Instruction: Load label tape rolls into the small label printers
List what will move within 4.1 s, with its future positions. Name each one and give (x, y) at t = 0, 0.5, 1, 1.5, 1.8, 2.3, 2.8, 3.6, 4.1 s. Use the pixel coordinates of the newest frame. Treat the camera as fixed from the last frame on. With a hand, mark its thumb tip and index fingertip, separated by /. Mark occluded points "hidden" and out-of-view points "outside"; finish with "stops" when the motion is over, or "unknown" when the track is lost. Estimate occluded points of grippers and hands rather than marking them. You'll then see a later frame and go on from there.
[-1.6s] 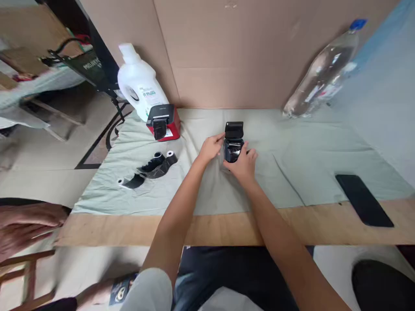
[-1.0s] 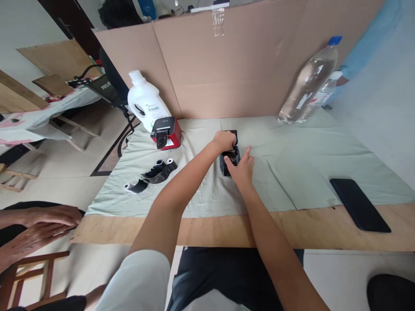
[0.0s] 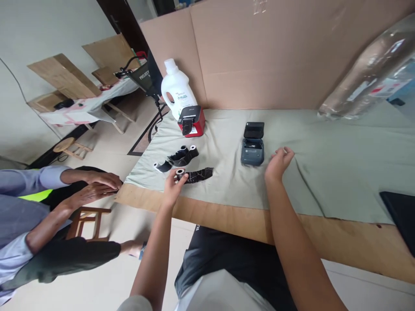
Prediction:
black label tape roll with long tail: (193, 151) (193, 151) (193, 151) (198, 144) (236, 148) (253, 143) (253, 144) (252, 148) hidden
left hand: (188, 174)/(185, 171) (179, 176)/(178, 166) (181, 170)/(176, 151) (201, 146)/(202, 140) (239, 150)/(235, 137) (262, 164)/(256, 159) (261, 162)/(255, 162) (253, 168)/(251, 159) (252, 165)/(251, 159)
right hand: (281, 149)/(283, 148) (278, 149)/(279, 148) (277, 150)/(279, 148) (275, 147)/(275, 142) (246, 151)/(241, 143) (257, 140)/(249, 135) (255, 145)/(251, 142) (260, 137)/(260, 133) (255, 145)/(261, 142)

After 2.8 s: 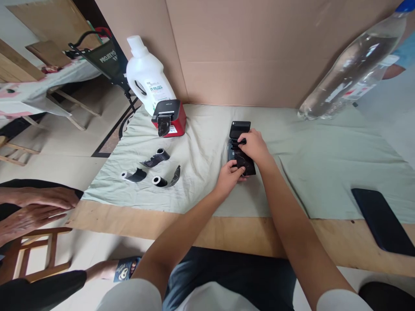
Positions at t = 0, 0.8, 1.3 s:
left hand: (249, 166)/(242, 165) (241, 172)/(238, 162) (240, 170)/(239, 162)
right hand: (241, 145)/(237, 142) (247, 137)/(247, 133) (241, 146)/(247, 142)

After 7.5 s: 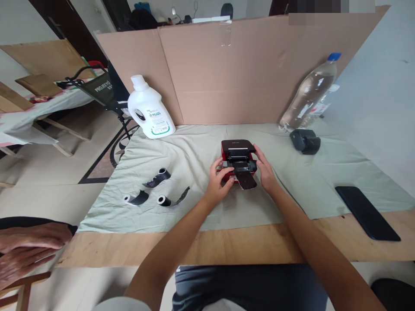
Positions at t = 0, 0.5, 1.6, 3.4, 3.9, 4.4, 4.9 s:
black label tape roll with white core: (163, 200) (163, 200) (163, 200) (235, 153) (234, 157) (237, 161) hidden
white label roll with black tail: hidden (237, 162) (208, 134) (168, 159) stops
right hand: (256, 159)/(254, 145) (245, 155)/(242, 146) (204, 144)/(204, 137) (238, 155)/(234, 148) (238, 156)/(233, 154) (253, 133)/(250, 135) (251, 155)/(249, 145)

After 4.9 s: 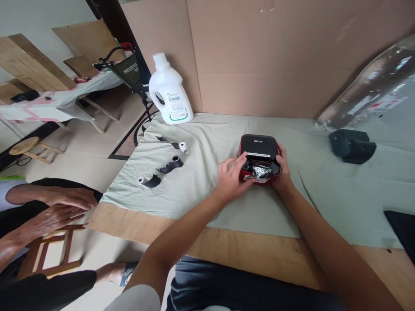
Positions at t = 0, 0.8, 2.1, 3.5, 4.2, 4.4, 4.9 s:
red and black label printer: (259, 157) (259, 157) (260, 158) (182, 124) stops
white label roll with black tail: (183, 148) (183, 148) (183, 148) (183, 148) (183, 147) (171, 149) (161, 159)
left hand: (255, 178)/(249, 159) (251, 176)/(245, 162) (252, 176)/(247, 156) (180, 135)/(175, 121) (181, 147)/(187, 146) (173, 150)/(175, 148) (162, 155)/(166, 147)
right hand: (276, 155)/(275, 142) (275, 157)/(274, 143) (278, 155)/(274, 147) (184, 135)/(188, 116) (304, 181)/(309, 175) (311, 183)/(317, 176) (311, 182)/(317, 177)

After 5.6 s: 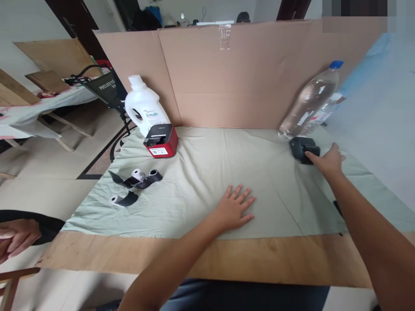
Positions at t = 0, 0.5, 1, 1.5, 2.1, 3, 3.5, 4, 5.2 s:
small black label printer: (303, 150) (305, 153) (250, 156) (232, 161) (231, 163) (229, 167) stops
left hand: (254, 217)/(255, 198) (256, 218)/(255, 197) (255, 216)/(255, 198) (254, 217)/(252, 201) (254, 218)/(254, 199) (220, 164)/(218, 160) stops
right hand: (305, 151)/(335, 145) (292, 153)/(318, 138) (240, 164)/(251, 148) (220, 170)/(232, 152) (219, 166)/(236, 154) (240, 153)/(236, 149) stops

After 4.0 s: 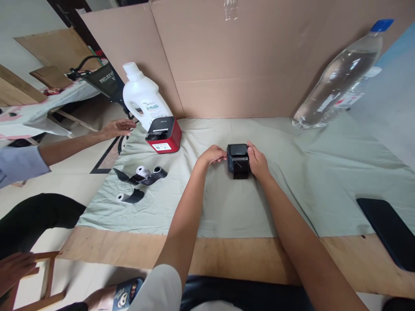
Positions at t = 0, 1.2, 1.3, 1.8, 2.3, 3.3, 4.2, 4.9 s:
left hand: (226, 158)/(226, 159) (225, 157)/(226, 157) (226, 157)/(226, 158) (225, 157)/(225, 158) (223, 154)/(228, 155) (225, 145)/(228, 150) (227, 148)/(229, 144) (228, 183)/(220, 170)
right hand: (249, 147)/(246, 142) (248, 148)/(245, 144) (248, 148)/(245, 144) (247, 147)/(244, 144) (249, 146)/(245, 144) (251, 145)/(244, 143) (250, 147)/(242, 145) (228, 150)/(232, 149)

